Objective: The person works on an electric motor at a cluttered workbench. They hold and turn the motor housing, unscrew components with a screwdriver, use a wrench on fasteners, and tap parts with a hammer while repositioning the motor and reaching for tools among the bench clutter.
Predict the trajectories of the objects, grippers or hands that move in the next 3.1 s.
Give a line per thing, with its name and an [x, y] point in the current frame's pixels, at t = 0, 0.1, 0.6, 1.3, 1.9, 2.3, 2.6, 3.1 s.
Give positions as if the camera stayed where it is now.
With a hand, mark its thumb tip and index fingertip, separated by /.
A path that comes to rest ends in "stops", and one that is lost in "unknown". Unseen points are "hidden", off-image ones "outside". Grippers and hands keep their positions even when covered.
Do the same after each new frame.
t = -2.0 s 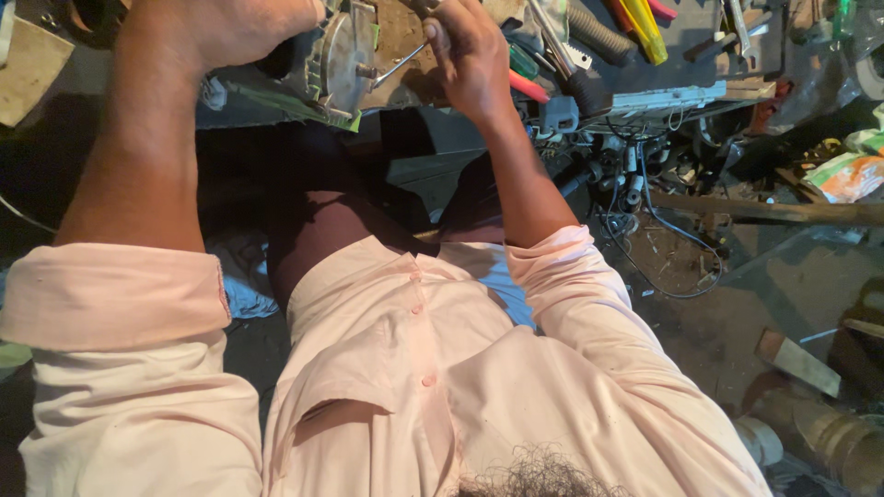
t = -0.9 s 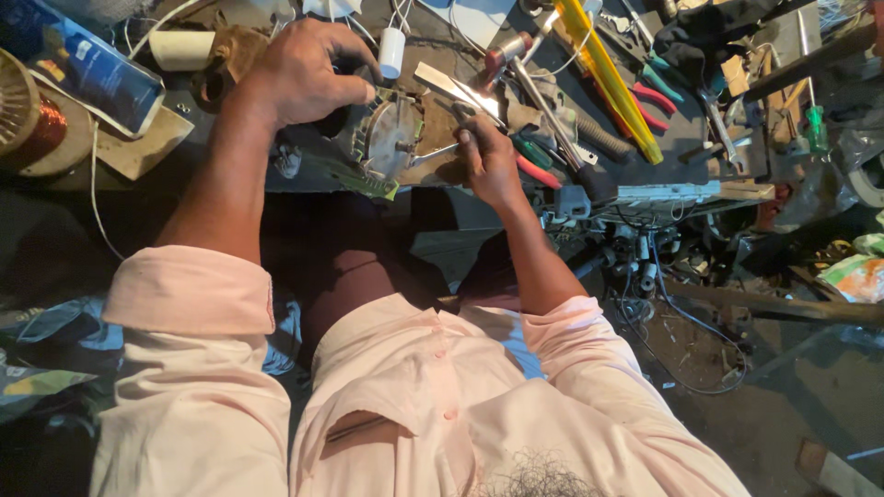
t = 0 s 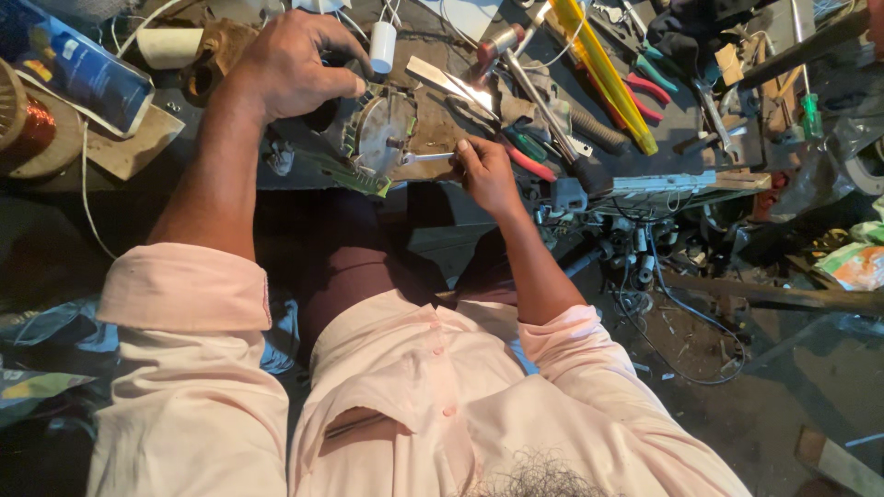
electric motor with green base: [366, 128] [367, 129] [366, 130] [367, 131] [376, 128] [388, 137] [389, 131] [389, 130]
small silver wrench: [431, 157] [430, 159] [429, 165] [426, 176] [434, 131] [437, 128] [437, 128] hidden
red-handled pliers: [521, 156] [521, 156] [521, 156] [521, 156] [521, 156] [521, 156] [517, 155] [522, 105]
left hand: [357, 90]/[364, 63] [358, 91]/[365, 64] [359, 91]/[365, 62] [366, 96]/[371, 63] [369, 92]/[356, 71] [386, 105]/[391, 83] [408, 98]/[403, 76] [415, 91]/[411, 65]
right hand: [460, 141]/[455, 162] [460, 143]/[454, 165] [461, 153]/[453, 176] [457, 173]/[451, 191] [461, 132]/[465, 113] [519, 145]/[527, 136] [507, 171]/[524, 158] [530, 101]/[533, 101]

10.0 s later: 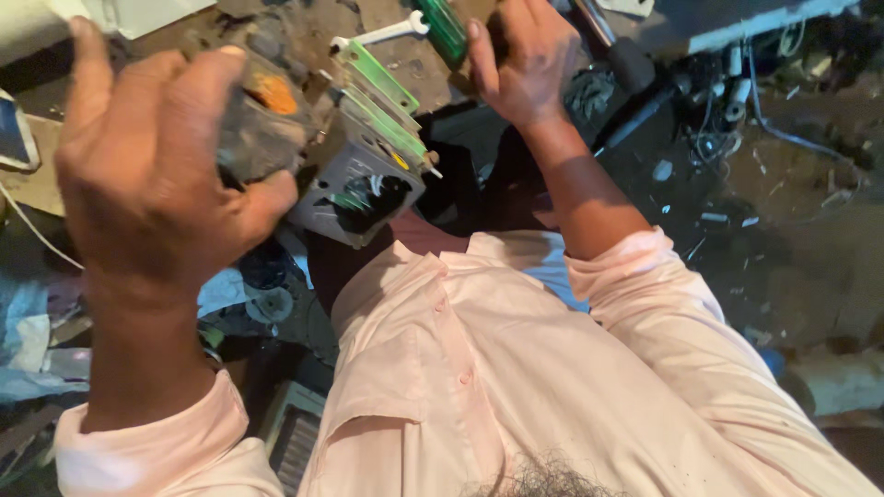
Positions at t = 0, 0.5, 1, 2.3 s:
electric motor with green base: [320, 142] [318, 131] [352, 136] [312, 139]
left hand: [259, 175]/[211, 94] [289, 180]/[235, 77] [331, 162]/[311, 49] [236, 61]/[236, 41]
right hand: [471, 23]/[499, 30] [483, 16]/[506, 27] [485, 8]/[507, 19] outside/[515, 1]

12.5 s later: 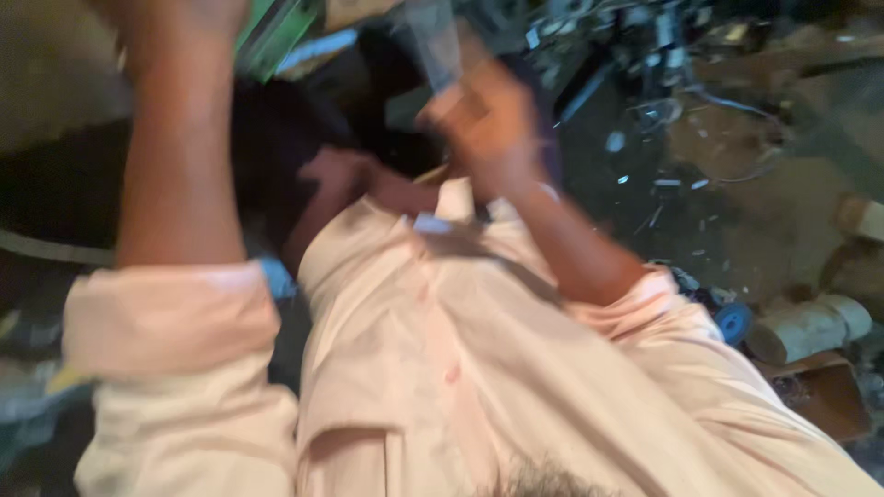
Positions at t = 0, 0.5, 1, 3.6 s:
electric motor with green base: hidden hidden [257, 4] outside
metal hammer with black grip: [443, 66] [496, 19] [363, 72] outside
right hand: [433, 114]/[446, 46] [465, 49]/[463, 39] [365, 121]/[362, 32] outside

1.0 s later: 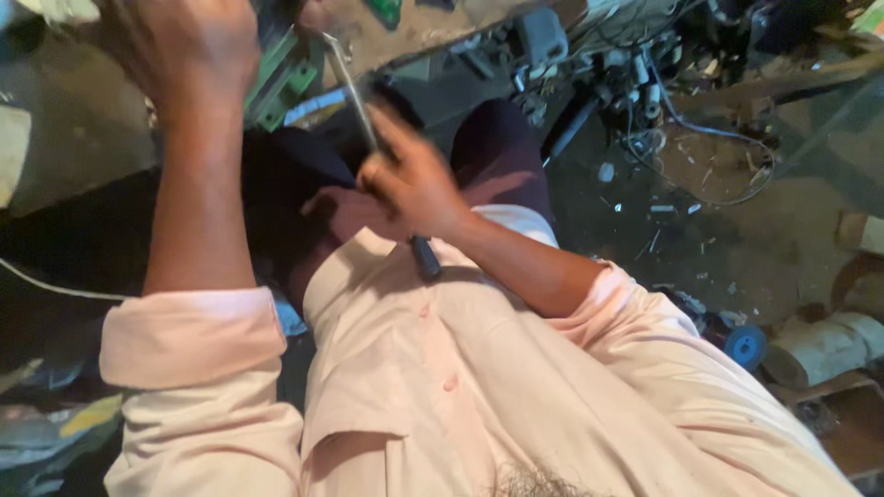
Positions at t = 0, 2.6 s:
electric motor with green base: [272, 69] [252, 19]
metal hammer with black grip: [363, 120] outside
left hand: outside [259, 38]/outside
right hand: [366, 162]/[362, 87] outside

